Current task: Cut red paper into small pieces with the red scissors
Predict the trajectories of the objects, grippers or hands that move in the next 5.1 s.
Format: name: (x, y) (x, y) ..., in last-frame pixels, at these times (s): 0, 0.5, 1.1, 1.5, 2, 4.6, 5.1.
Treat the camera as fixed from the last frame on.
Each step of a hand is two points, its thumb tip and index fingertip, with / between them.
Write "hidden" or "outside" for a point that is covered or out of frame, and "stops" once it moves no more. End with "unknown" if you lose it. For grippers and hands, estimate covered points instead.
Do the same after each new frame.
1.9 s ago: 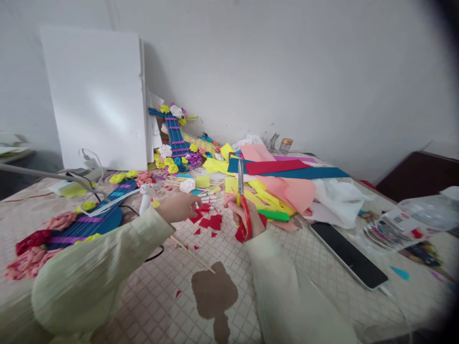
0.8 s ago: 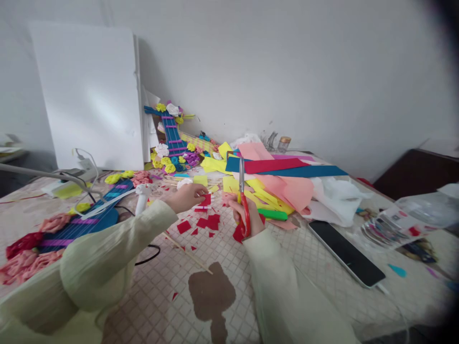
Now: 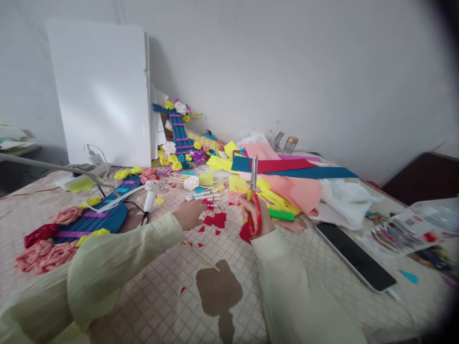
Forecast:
red and yellow handled scissors: (253, 195) (253, 194) (248, 196) (248, 196) (256, 192) (227, 207) (227, 207)
small folded red paper piece: (209, 221) (211, 221) (225, 201) (227, 210) (225, 195) (215, 186) (215, 186)
left hand: (201, 222)/(207, 214) (206, 222)/(211, 219) (227, 203)/(224, 199) (235, 206)/(230, 215) (229, 194)/(223, 205) (217, 183)/(215, 195) (216, 183)/(213, 195)
right hand: (239, 198)/(241, 200) (240, 198)/(242, 199) (231, 203)/(235, 202) (233, 208)/(235, 204) (239, 200)/(240, 199) (217, 216)/(212, 213) (218, 216)/(213, 213)

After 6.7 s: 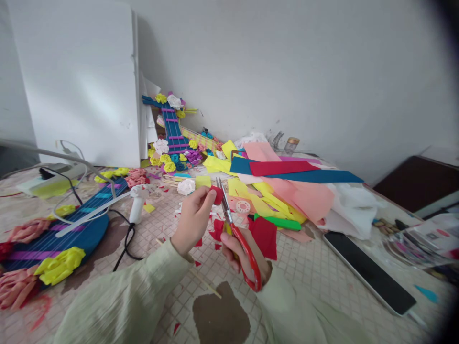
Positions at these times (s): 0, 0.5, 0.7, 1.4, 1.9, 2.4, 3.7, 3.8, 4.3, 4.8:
red and yellow handled scissors: (230, 219) (245, 214) (264, 209) (273, 208) (273, 203) (267, 205) (229, 219) stops
small folded red paper piece: (216, 195) (227, 202) (240, 214) (240, 218) (243, 212) (237, 212) (215, 192) stops
left hand: (215, 192)/(212, 206) (225, 198)/(224, 212) (238, 210)/(239, 224) (243, 217)/(232, 211) (240, 218)/(241, 219) (236, 215)/(236, 221) (219, 191)/(219, 201) (219, 191)/(219, 201) (220, 195)/(220, 205) (219, 194)/(219, 205)
right hand: (220, 232)/(229, 253) (236, 217)/(231, 230) (242, 212)/(239, 222) (243, 220)/(247, 212) (244, 212)/(251, 206) (241, 214)/(246, 209) (215, 239)/(219, 237) stops

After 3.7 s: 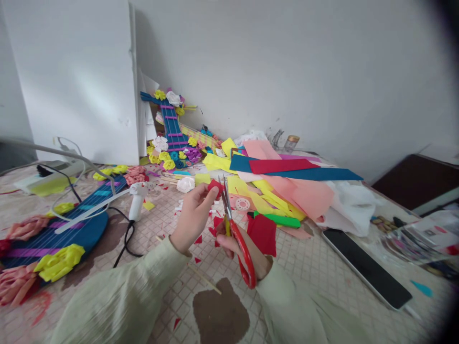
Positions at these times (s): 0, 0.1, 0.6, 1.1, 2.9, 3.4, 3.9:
right hand: (215, 236)/(219, 234) (214, 236)/(220, 234) (216, 236)/(222, 234) (215, 236)/(221, 235) (219, 229)/(214, 231) (220, 228)/(215, 228) (219, 228)/(226, 241)

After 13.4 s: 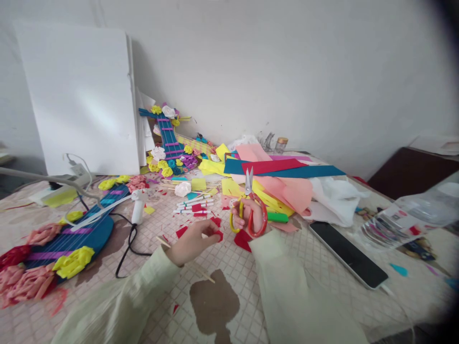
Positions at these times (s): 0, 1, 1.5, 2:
red and yellow handled scissors: hidden (243, 198) (225, 210) (219, 216)
small folded red paper piece: (218, 236) (218, 205) (210, 194) (204, 192)
left hand: (220, 237)/(219, 239) (222, 205)/(218, 213) (213, 193)/(211, 199) (208, 189)/(207, 195)

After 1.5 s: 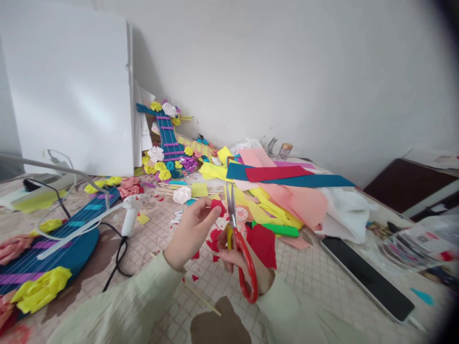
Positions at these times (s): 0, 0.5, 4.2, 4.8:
red and yellow handled scissors: (233, 226) (226, 233) (225, 236) (225, 236)
small folded red paper piece: (218, 207) (211, 205) stops
left hand: (222, 207)/(219, 213) (216, 201)/(214, 208) (212, 201)/(210, 207) (211, 201)/(209, 206)
right hand: (219, 254)/(221, 244) (209, 258)/(214, 251) (218, 251)/(215, 256) (216, 250)/(221, 261)

